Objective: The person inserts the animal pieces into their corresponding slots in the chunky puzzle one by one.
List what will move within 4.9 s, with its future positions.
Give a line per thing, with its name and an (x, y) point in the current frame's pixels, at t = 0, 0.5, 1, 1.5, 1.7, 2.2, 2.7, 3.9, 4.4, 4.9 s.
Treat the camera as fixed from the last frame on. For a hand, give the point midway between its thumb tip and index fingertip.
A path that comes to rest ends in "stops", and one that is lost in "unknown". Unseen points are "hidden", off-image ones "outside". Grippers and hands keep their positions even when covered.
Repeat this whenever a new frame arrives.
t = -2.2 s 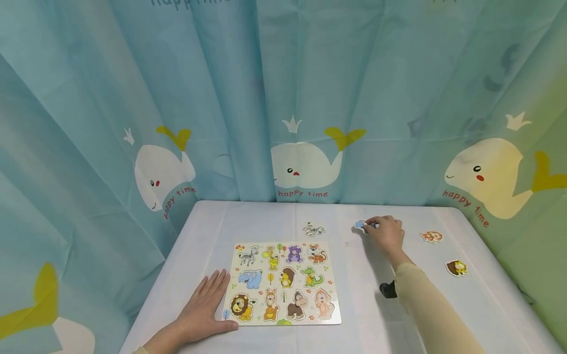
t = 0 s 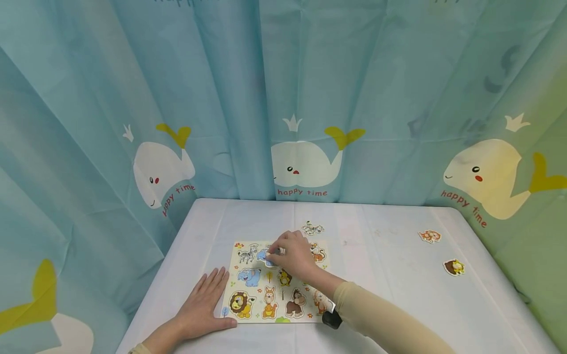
blue elephant puzzle piece: (268, 257) (254, 268) (249, 275) stops
right hand: (268, 258) (255, 268) (250, 274) (249, 278) (248, 278) (247, 277) (247, 277) (248, 278) (253, 263) (270, 243)

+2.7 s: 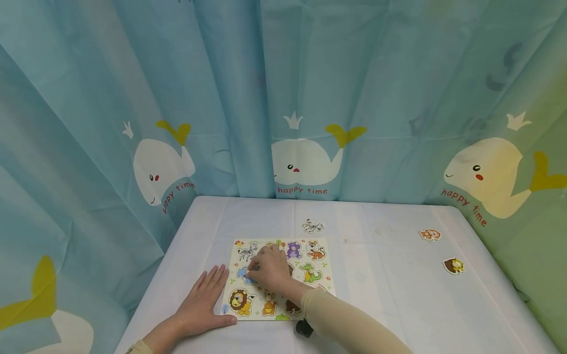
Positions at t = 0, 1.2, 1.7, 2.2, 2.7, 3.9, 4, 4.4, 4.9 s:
right hand: (247, 275) (247, 276) (253, 261) (270, 241) (291, 227) (316, 225) stops

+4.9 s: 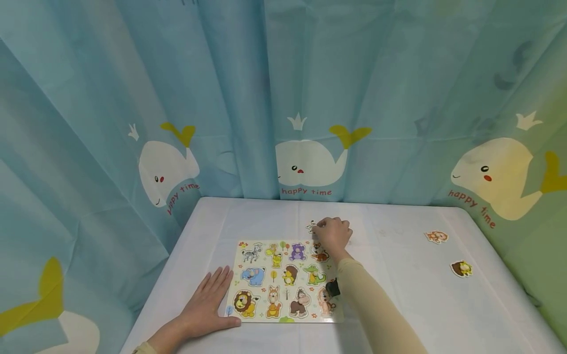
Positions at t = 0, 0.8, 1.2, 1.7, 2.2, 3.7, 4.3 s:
zebra puzzle piece: (315, 227) (315, 227) (314, 227) (308, 223) (297, 229) (256, 252) (251, 255)
right hand: (317, 228) (317, 229) (318, 228) (312, 224) (299, 229) (259, 250) (254, 253)

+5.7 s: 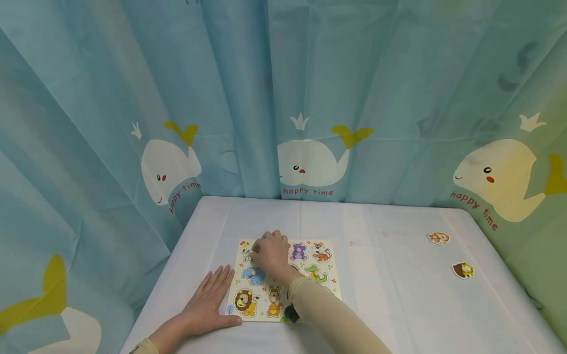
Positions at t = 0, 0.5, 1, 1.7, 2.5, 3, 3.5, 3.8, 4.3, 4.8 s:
right hand: (253, 253) (252, 253) (252, 254) (252, 254) (252, 254) (252, 255) (253, 252) (256, 247) (277, 236) (305, 233)

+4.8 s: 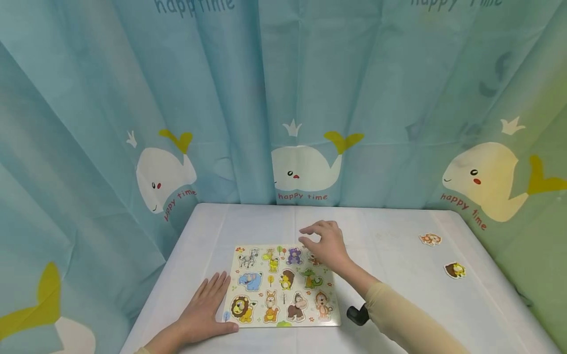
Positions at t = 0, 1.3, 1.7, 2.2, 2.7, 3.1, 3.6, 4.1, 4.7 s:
right hand: (300, 237) (384, 238) (405, 237) (430, 233) (437, 238) (435, 239) (434, 242) (427, 244) (425, 244)

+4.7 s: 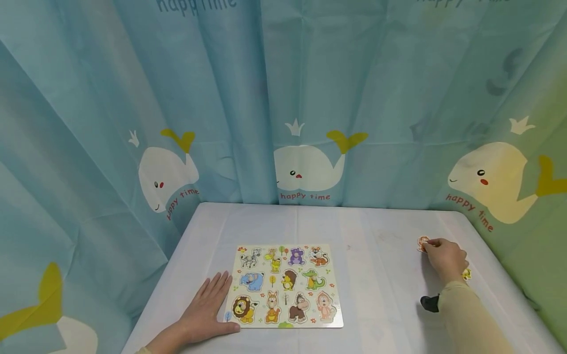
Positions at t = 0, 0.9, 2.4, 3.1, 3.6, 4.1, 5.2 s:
pink monkey puzzle piece: (424, 244) (424, 244) (385, 240) (353, 253) (344, 261) (333, 274) (325, 303)
right hand: (430, 246) (429, 246) (388, 241) (355, 255) (345, 264) (335, 277) (326, 307)

